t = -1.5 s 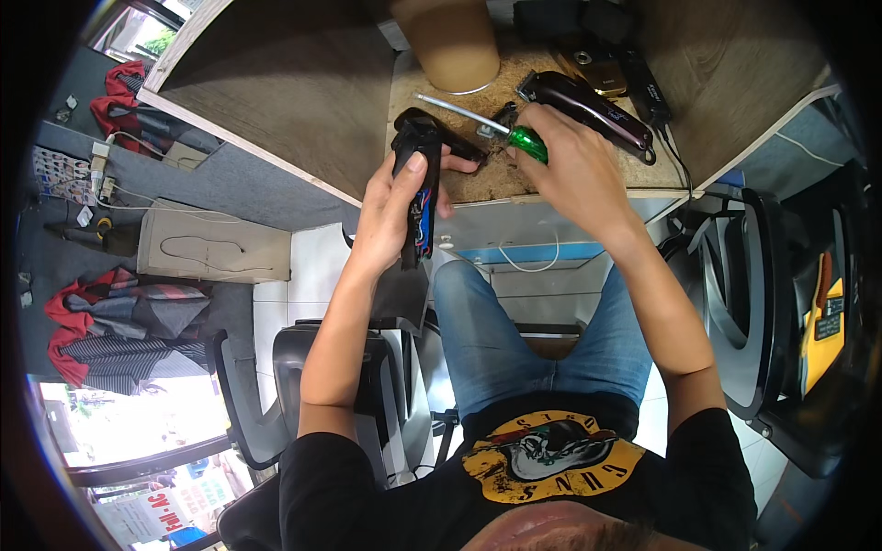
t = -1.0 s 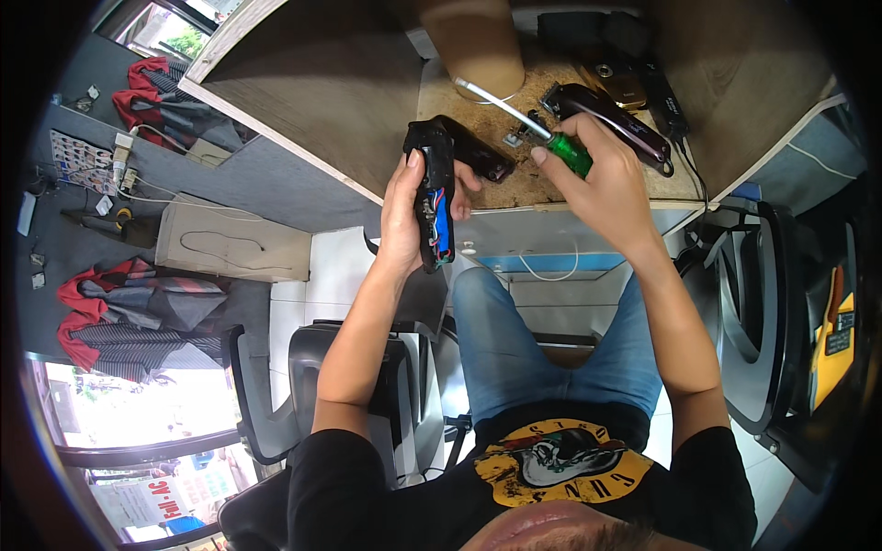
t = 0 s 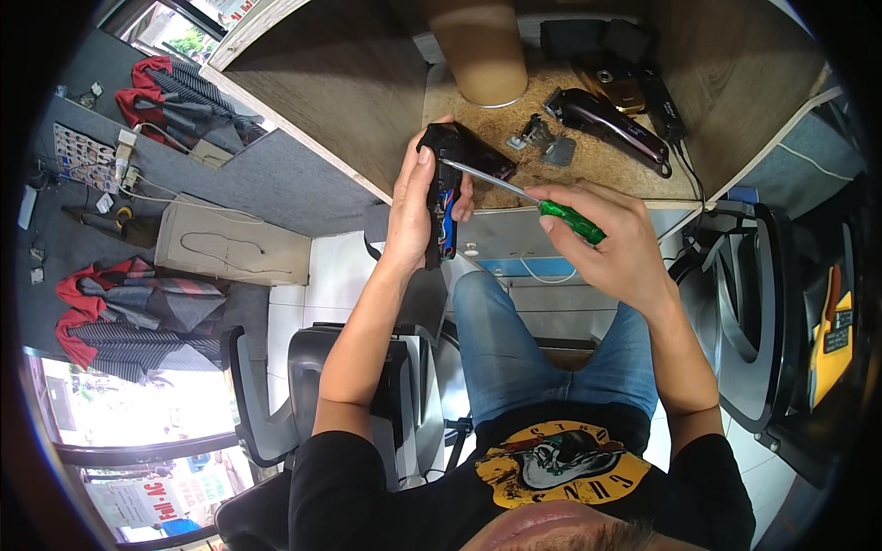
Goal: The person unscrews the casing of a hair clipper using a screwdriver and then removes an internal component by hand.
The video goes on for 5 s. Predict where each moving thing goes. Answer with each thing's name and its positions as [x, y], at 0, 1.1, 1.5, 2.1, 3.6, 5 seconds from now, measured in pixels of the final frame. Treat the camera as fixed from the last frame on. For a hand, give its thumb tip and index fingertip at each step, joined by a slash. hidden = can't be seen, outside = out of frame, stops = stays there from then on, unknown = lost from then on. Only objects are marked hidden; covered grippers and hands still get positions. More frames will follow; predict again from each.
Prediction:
green-handled screwdriver: [542, 205] [553, 209] [554, 210] [555, 226] [563, 219] [563, 217]
left hand: [421, 144]/[450, 120] [435, 150]/[458, 124] [440, 150]/[461, 123] [457, 162]/[472, 132] [450, 158]/[469, 130] [448, 155]/[469, 130]
right hand: [552, 226]/[538, 194] [563, 228]/[545, 203] [561, 226]/[543, 200] [563, 235]/[527, 210] [574, 234]/[573, 181] [570, 236]/[566, 176]

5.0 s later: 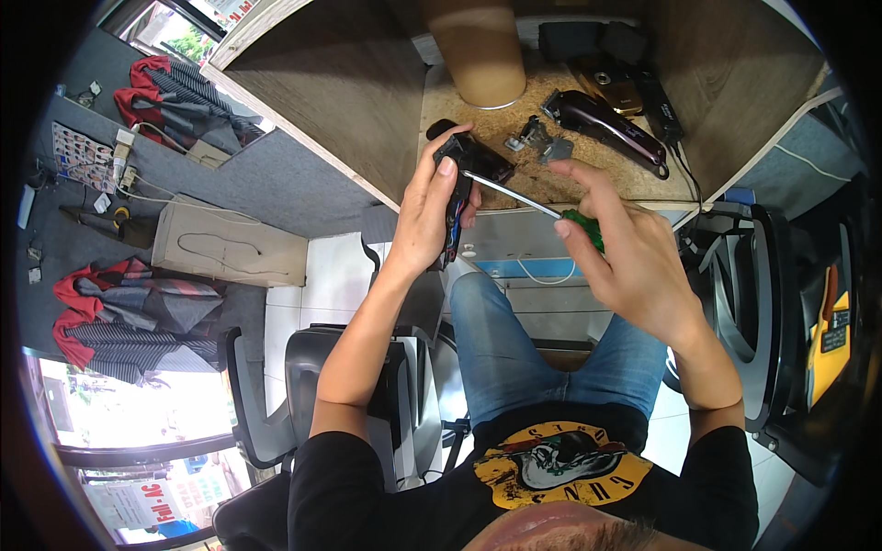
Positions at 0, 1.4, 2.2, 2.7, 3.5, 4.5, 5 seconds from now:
black hair clipper with exposed blue battery: [456, 197] [456, 199] [506, 184] [504, 182] [492, 178] stops
green-handled screwdriver: [562, 218] [564, 217] [606, 228] [602, 231] [596, 222] [599, 224] [594, 230]
left hand: [447, 156]/[468, 131] [449, 160]/[467, 133] [516, 146]/[525, 138] [516, 146]/[526, 139] [504, 131]/[523, 129] [510, 138]/[528, 137] [512, 139]/[528, 137]
right hand: [569, 236]/[565, 177] [574, 234]/[572, 181] [606, 240]/[617, 190] [602, 251]/[613, 195] [600, 235]/[595, 221] stops

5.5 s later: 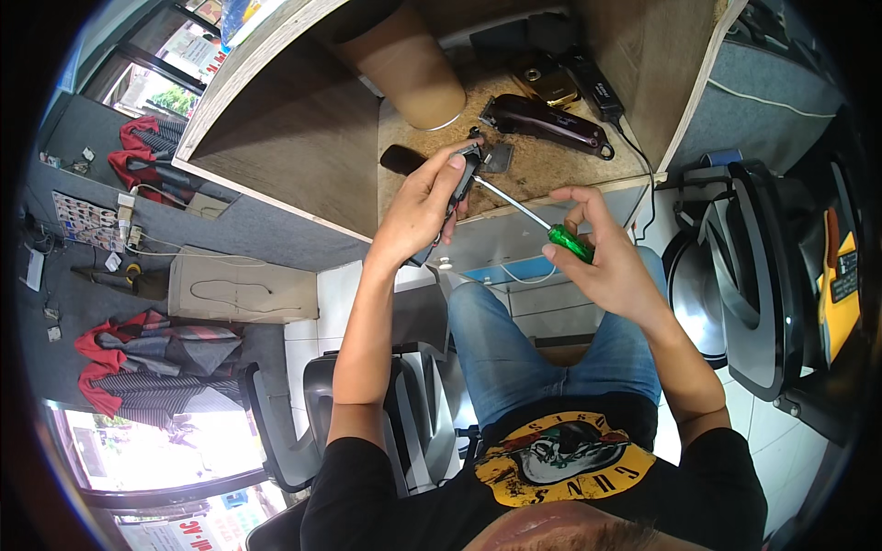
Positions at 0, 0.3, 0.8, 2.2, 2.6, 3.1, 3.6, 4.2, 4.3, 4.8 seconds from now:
black hair clipper with exposed blue battery: [453, 198] [453, 197] [456, 198] [455, 198] [456, 197] [455, 198] [428, 192] [404, 199] [403, 197] [412, 197]
green-handled screwdriver: [551, 230] [552, 227] [554, 226] [511, 174] [508, 170] [516, 164] [511, 162] [532, 160] [535, 160] [519, 174]
left hand: [460, 158]/[478, 148] [461, 156]/[478, 147] [463, 159]/[478, 147] [458, 156]/[476, 150] [456, 156]/[476, 151] [457, 156]/[478, 152] [419, 142]/[454, 137] [366, 156]/[418, 178] [367, 154]/[418, 187] [385, 149]/[425, 193]
right hand: [553, 244]/[557, 199] [557, 242]/[559, 197] [554, 243]/[556, 203] [491, 177]/[495, 178] [486, 176]/[494, 180] [497, 176]/[507, 171] [503, 181]/[510, 186] [518, 152]/[515, 154] [530, 149]/[521, 153] [519, 177]/[493, 164]

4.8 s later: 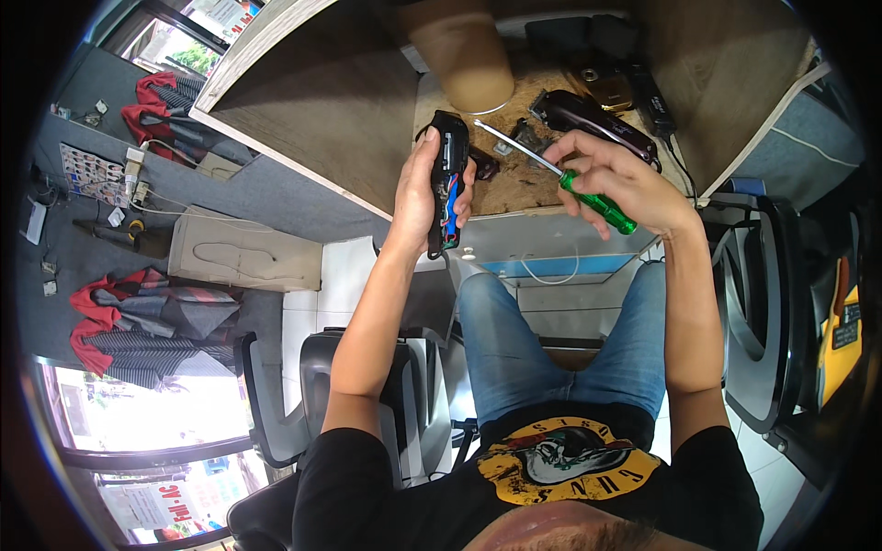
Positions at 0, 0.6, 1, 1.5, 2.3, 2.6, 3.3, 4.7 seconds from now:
black hair clipper with exposed blue battery: [448, 183] [450, 184] [452, 185] [456, 186] [462, 190] [462, 188] [464, 187] [469, 187]
green-handled screwdriver: [565, 176] [554, 191] [553, 193] [556, 195] [552, 221] [558, 209] [566, 209] [573, 220]
left hand: [426, 128]/[462, 180] [432, 132]/[472, 167] [441, 134]/[459, 161] [448, 133]/[465, 116] [464, 143]/[480, 118] [468, 141]/[481, 119] [468, 139]/[483, 116] [473, 146]/[486, 118]
right hand: [566, 179]/[539, 161] [563, 205]/[531, 185] [563, 207]/[533, 188] [560, 210]/[533, 193] [542, 229]/[509, 195] [559, 223]/[527, 171] [580, 193]/[580, 180] [592, 233]/[602, 200]

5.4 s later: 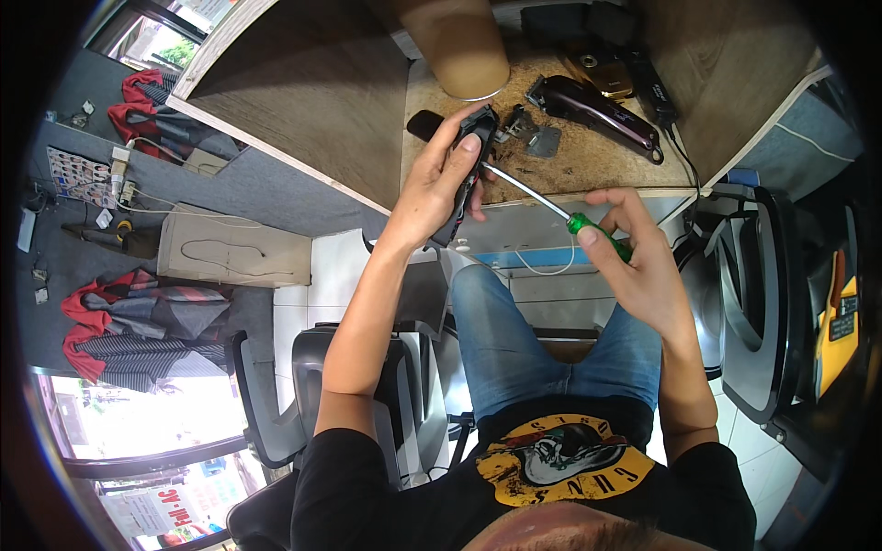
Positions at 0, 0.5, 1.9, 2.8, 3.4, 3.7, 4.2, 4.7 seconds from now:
black hair clipper with exposed blue battery: [467, 176] [467, 176] [493, 171] [495, 166] [495, 167] [495, 168] [477, 191] [452, 199]
green-handled screwdriver: [572, 220] [573, 219] [577, 229] [578, 230] [584, 227] [590, 226] [616, 221] [602, 215]
left hand: [474, 134]/[484, 106] [477, 136]/[486, 107] [518, 137]/[520, 113] [526, 136]/[525, 116] [524, 136]/[524, 115] [516, 131]/[520, 112] [469, 151]/[481, 120] [404, 152]/[484, 193]
right hand: [585, 231]/[591, 204] [575, 229]/[583, 221] [580, 246]/[590, 226] [579, 251]/[587, 239] [580, 247]/[594, 233] [587, 245]/[598, 235] [622, 239]/[627, 218] [603, 233]/[607, 210]

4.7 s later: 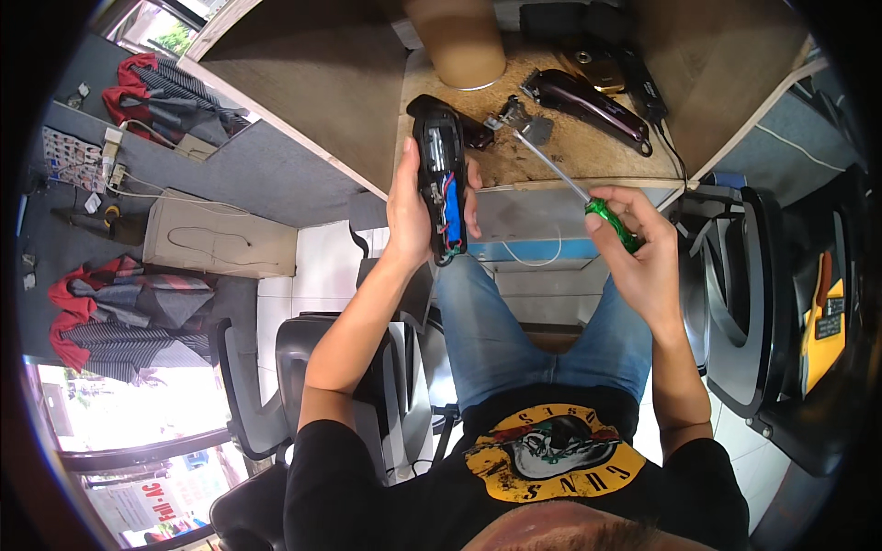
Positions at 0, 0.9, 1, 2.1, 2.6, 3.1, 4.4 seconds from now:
black hair clipper with exposed blue battery: [442, 183] [414, 149] [416, 148] [415, 153] [419, 152] [436, 157] [438, 150]
green-handled screwdriver: [590, 202] [534, 151] [536, 151] [536, 152] [539, 150] [549, 155] [546, 167]
left hand: [396, 135]/[474, 179] [373, 110]/[436, 137] [374, 110]/[437, 141] [378, 113]/[429, 108] [388, 115]/[433, 140] [420, 116]/[448, 109] [427, 98]/[457, 154]
right hand: [590, 220]/[594, 198] [542, 163]/[525, 149] [543, 163]/[525, 149] [545, 161]/[525, 150] [551, 152]/[527, 147] [557, 149]/[528, 148] [565, 185]/[568, 153]

